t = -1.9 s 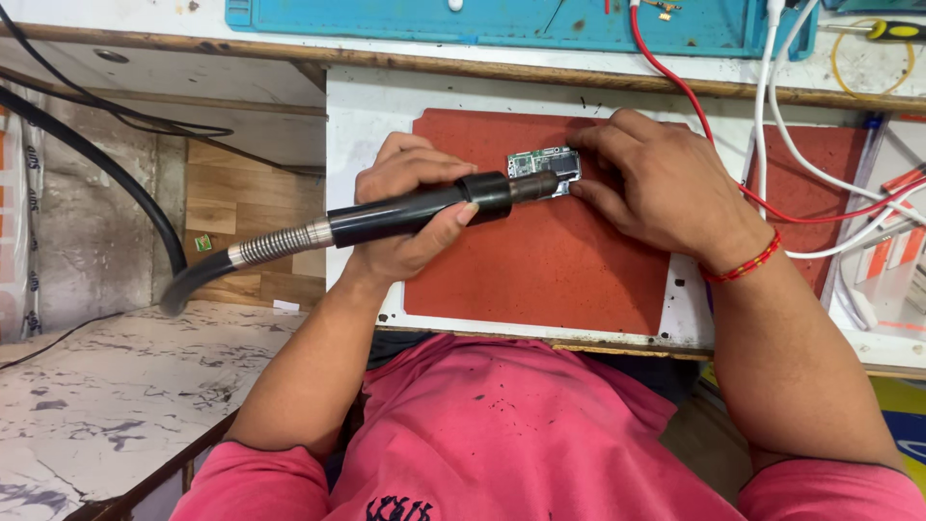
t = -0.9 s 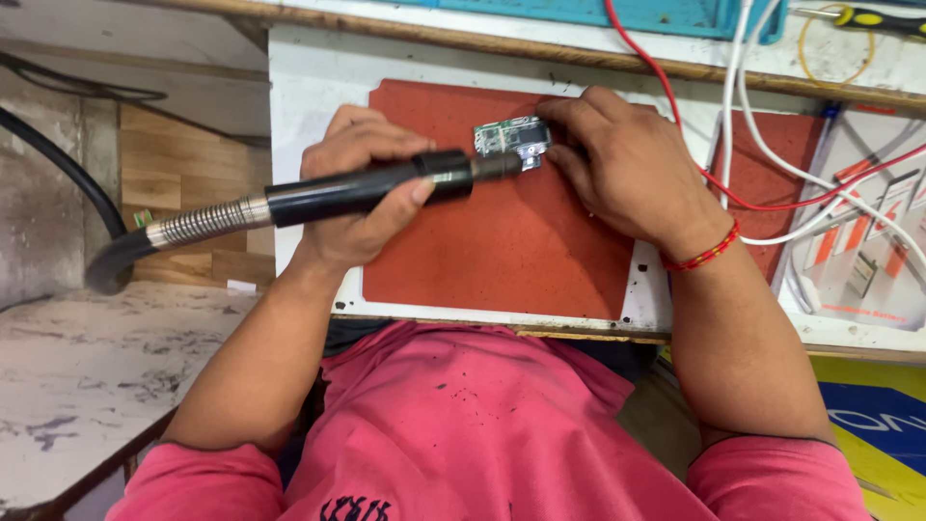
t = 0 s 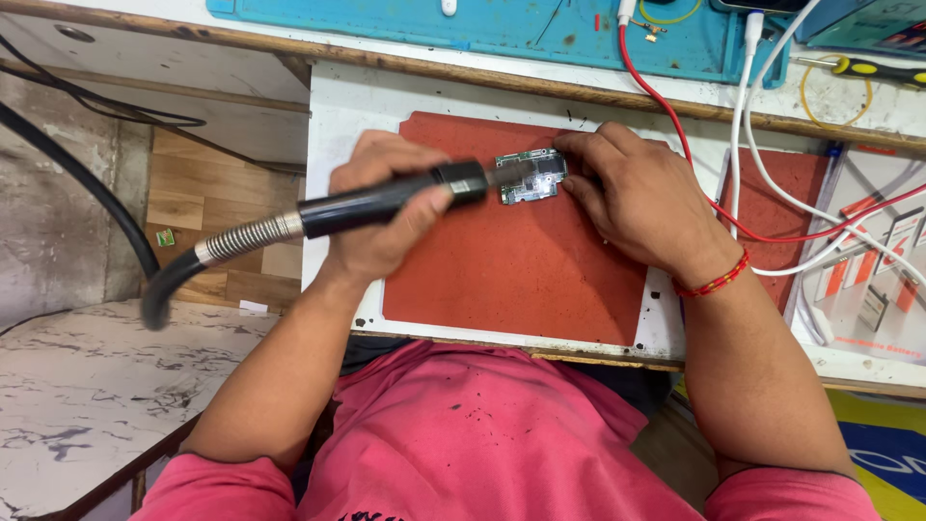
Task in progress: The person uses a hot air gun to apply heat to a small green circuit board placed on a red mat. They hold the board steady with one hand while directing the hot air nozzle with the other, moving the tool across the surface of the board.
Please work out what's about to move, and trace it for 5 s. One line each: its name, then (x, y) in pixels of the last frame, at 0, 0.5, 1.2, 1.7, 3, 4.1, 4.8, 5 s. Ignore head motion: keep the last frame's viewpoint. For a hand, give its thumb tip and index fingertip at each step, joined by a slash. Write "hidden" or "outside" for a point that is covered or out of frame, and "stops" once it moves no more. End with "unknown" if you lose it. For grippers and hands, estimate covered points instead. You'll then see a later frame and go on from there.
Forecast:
black hot air gun: (394, 200) (399, 209) (399, 207) (404, 212) (411, 210) (403, 208) (405, 209) (407, 215)
left hand: (448, 195)/(438, 168) (458, 210)/(448, 176) (452, 209)/(441, 176) (458, 212)/(450, 178) (465, 214)/(459, 177) (456, 205)/(445, 172) (458, 206)/(445, 175) (461, 214)/(451, 181)

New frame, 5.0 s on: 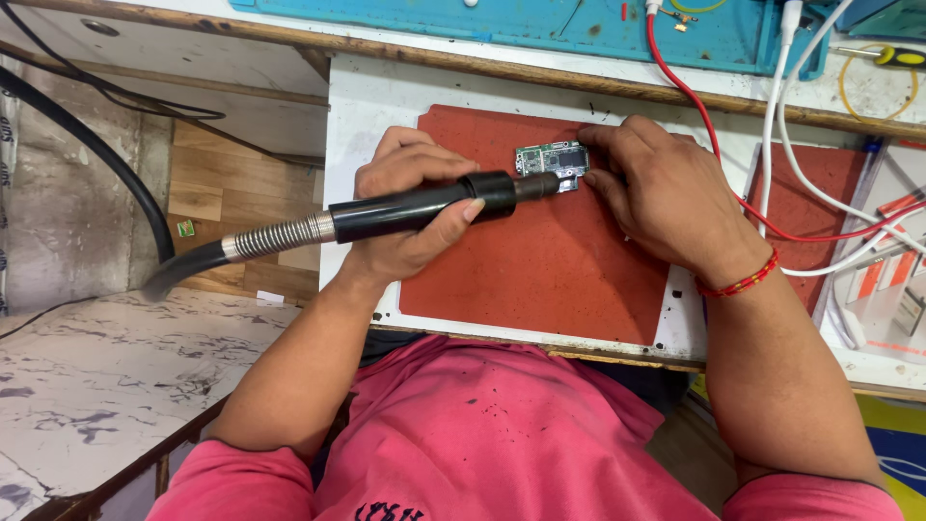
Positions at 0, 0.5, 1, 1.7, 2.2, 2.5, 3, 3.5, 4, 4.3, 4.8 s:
black hot air gun: (422, 208) (430, 208) (420, 198) (416, 199) (407, 183) (423, 197) (430, 200) (421, 195) (420, 194) (413, 191) (409, 181)
left hand: (478, 208)/(467, 175) (484, 213)/(473, 173) (475, 195)/(461, 163) (472, 195)/(462, 171) (453, 170)/(446, 149) (475, 191)/(467, 168) (481, 195)/(474, 168) (472, 192)/(458, 160) (471, 191)/(462, 162) (468, 184)/(454, 153) (459, 168)/(445, 141)

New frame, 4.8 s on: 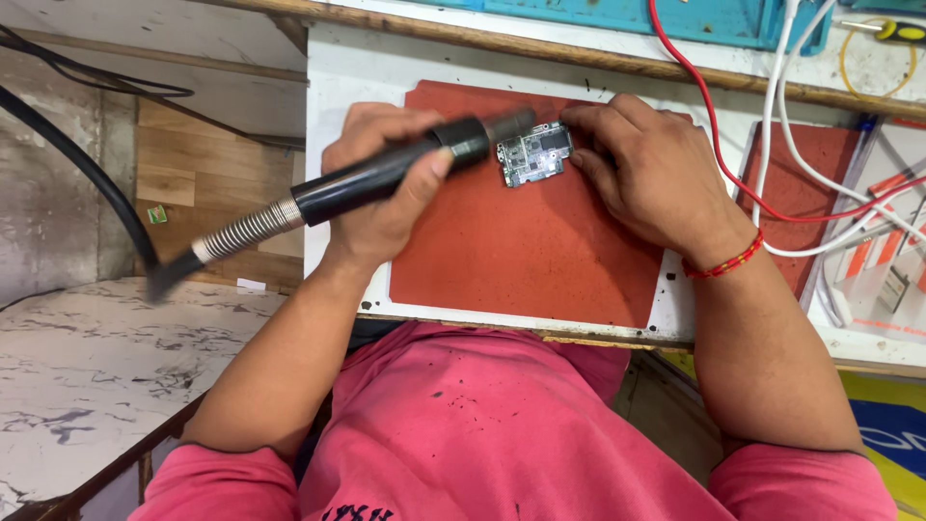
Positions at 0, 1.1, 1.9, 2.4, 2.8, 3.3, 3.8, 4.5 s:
black hot air gun: (392, 172) (408, 192) (398, 177) (406, 182) (420, 200) (405, 187) (413, 193) (413, 193)
left hand: (445, 157)/(429, 128) (465, 188)/(459, 155) (451, 162)/(437, 140) (462, 170)/(448, 144) (478, 198)/(465, 165) (463, 177)/(452, 149) (469, 189)/(459, 157) (471, 187)/(461, 155)

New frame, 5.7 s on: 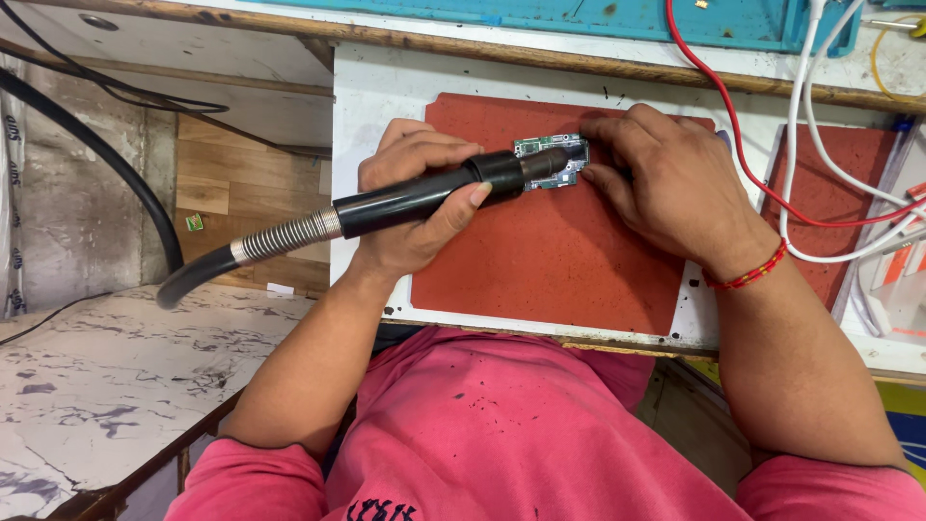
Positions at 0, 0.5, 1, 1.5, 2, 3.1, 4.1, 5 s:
black hot air gun: (430, 195) (413, 195) (410, 184) (406, 180) (407, 186) (424, 197) (420, 182) (416, 188)
left hand: (486, 192)/(472, 156) (468, 184)/(458, 160) (460, 167)/(450, 143) (455, 161)/(448, 141) (457, 168)/(448, 146) (477, 189)/(467, 161) (475, 171)/(457, 141) (468, 179)/(458, 155)

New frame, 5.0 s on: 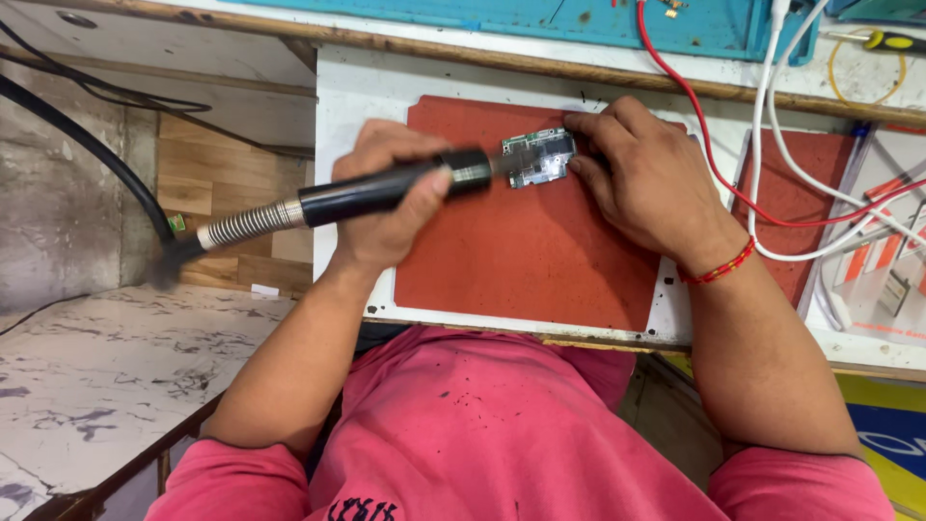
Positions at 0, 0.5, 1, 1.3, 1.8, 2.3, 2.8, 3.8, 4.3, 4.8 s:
black hot air gun: (396, 188) (391, 192) (401, 190) (388, 172) (388, 185) (387, 187) (399, 200) (408, 204) (403, 193) (412, 195)
small green circuit board: (538, 158) (537, 157) (542, 156) (544, 158) (559, 154) (558, 156) (552, 153) (553, 151) (538, 165) (537, 163)
left hand: (447, 178)/(438, 155) (445, 178)/(437, 158) (452, 177)/(441, 155) (432, 150)/(418, 129) (437, 168)/(429, 151) (433, 167)/(425, 149) (458, 190)/(447, 169) (460, 200)/(451, 173) (459, 185)/(449, 161) (467, 188)/(454, 160)
right hand: (574, 163)/(570, 121) (574, 165)/(568, 122) (578, 162)/(574, 120) (579, 167)/(579, 127) (587, 172)/(586, 121) (591, 171)/(586, 122) (588, 164)/(580, 120) (589, 162)/(588, 118) (575, 177)/(570, 130) (574, 171)/(576, 127)

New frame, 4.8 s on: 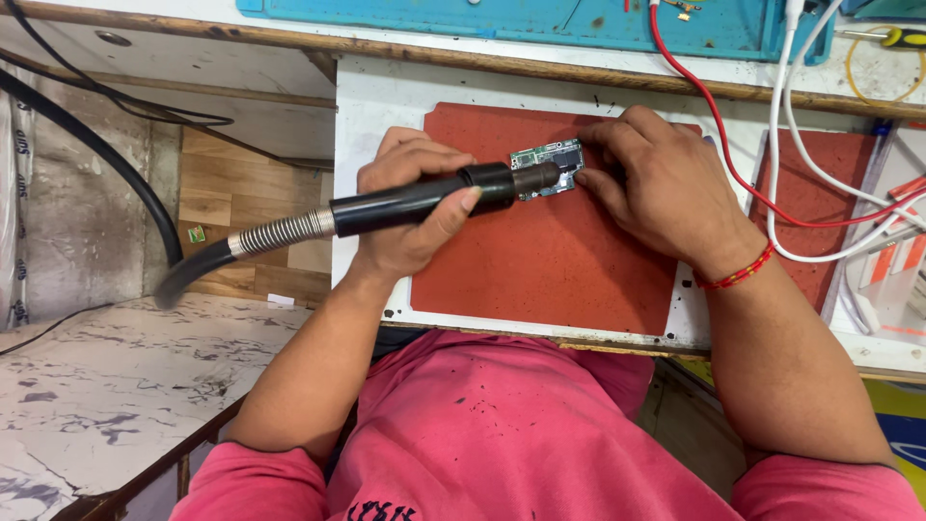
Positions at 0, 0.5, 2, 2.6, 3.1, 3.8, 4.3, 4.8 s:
left hand: (477, 194)/(465, 167) (477, 196)/(465, 169) (473, 199)/(467, 171) (463, 177)/(449, 151) (477, 195)/(464, 170) (478, 195)/(464, 166) (482, 198)/(465, 169) (481, 199)/(468, 174)

